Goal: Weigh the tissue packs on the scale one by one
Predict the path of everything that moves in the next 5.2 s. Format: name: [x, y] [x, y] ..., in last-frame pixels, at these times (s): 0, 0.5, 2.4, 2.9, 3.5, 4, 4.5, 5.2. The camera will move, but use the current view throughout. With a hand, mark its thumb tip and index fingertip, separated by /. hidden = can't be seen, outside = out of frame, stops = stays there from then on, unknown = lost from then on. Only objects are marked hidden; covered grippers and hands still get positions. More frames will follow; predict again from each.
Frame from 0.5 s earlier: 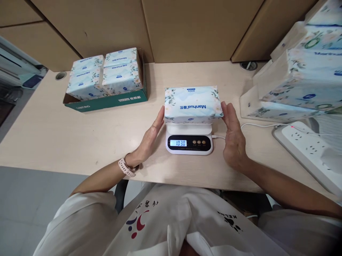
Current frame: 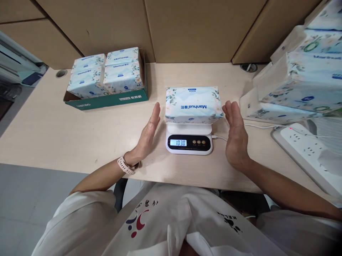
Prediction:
blue floral tissue pack: [306, 80] [306, 80] [306, 80] [251, 83] [192, 103] stops

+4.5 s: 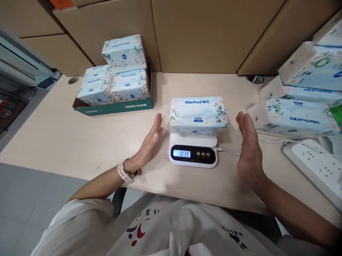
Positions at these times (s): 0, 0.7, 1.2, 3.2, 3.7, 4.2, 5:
blue floral tissue pack: [293, 118] [293, 118] [293, 118] [293, 118] [293, 118] [292, 111] [198, 116]
left hand: [153, 132]/[159, 113] [154, 132]/[161, 112] [155, 132]/[162, 112] [55, 30]/[39, 1] [314, 104]/[293, 98] [294, 90]/[260, 86] [154, 124]/[155, 109]
right hand: [241, 145]/[247, 117] [240, 144]/[243, 117] [240, 144]/[242, 116] [153, 85]/[146, 35] outside [322, 100]/[317, 91] [241, 132]/[235, 107]

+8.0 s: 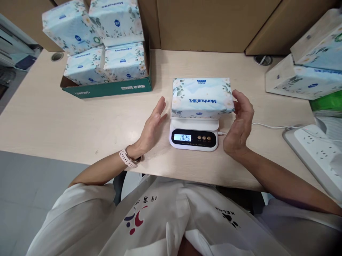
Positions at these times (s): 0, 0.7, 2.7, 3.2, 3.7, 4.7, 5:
blue floral tissue pack: outside outside outside outside outside [204, 100] [204, 100]

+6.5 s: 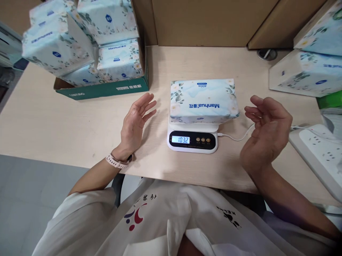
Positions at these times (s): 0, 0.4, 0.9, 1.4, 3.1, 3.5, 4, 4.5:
blue floral tissue pack: [203, 101] [203, 101] [202, 101] [111, 20] [108, 35] stops
blue floral tissue pack: [322, 28] [322, 28] [322, 28] [322, 28] [338, 7] [198, 105] [199, 102] [199, 102]
left hand: [132, 106]/[151, 96] [142, 117]/[163, 100] [159, 130]/[167, 102] [92, 57]/outside outside [167, 96]/[187, 87] [128, 97]/[147, 81] [131, 100]/[156, 87]
right hand: [267, 124]/[264, 99] [253, 123]/[247, 100] [233, 120]/[230, 99] [139, 52]/[141, 18] outside [214, 118]/[205, 106] [268, 124]/[269, 95] [271, 128]/[261, 101]

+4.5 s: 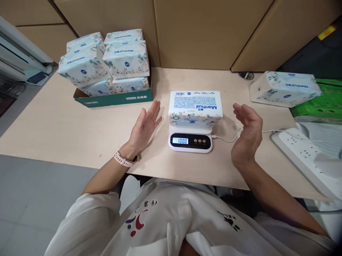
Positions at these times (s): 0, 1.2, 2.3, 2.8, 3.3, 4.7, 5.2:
blue floral tissue pack: [195, 108] [195, 108] [195, 108] [157, 59] outside [110, 29] [110, 29]
blue floral tissue pack: [285, 89] [285, 89] [285, 89] [285, 89] [285, 89] [251, 86] [197, 110]
left hand: [143, 105]/[160, 97] [149, 107]/[166, 101] [154, 110]/[168, 103] [138, 95]/[135, 61] [64, 19]/[64, 3] [247, 60]/[263, 75] [172, 109]/[188, 109]
right hand: [250, 126]/[241, 107] [241, 123]/[227, 115] [236, 123]/[223, 113] [185, 87]/[186, 59] [102, 17]/outside [275, 76]/[262, 84] [219, 118]/[217, 101]

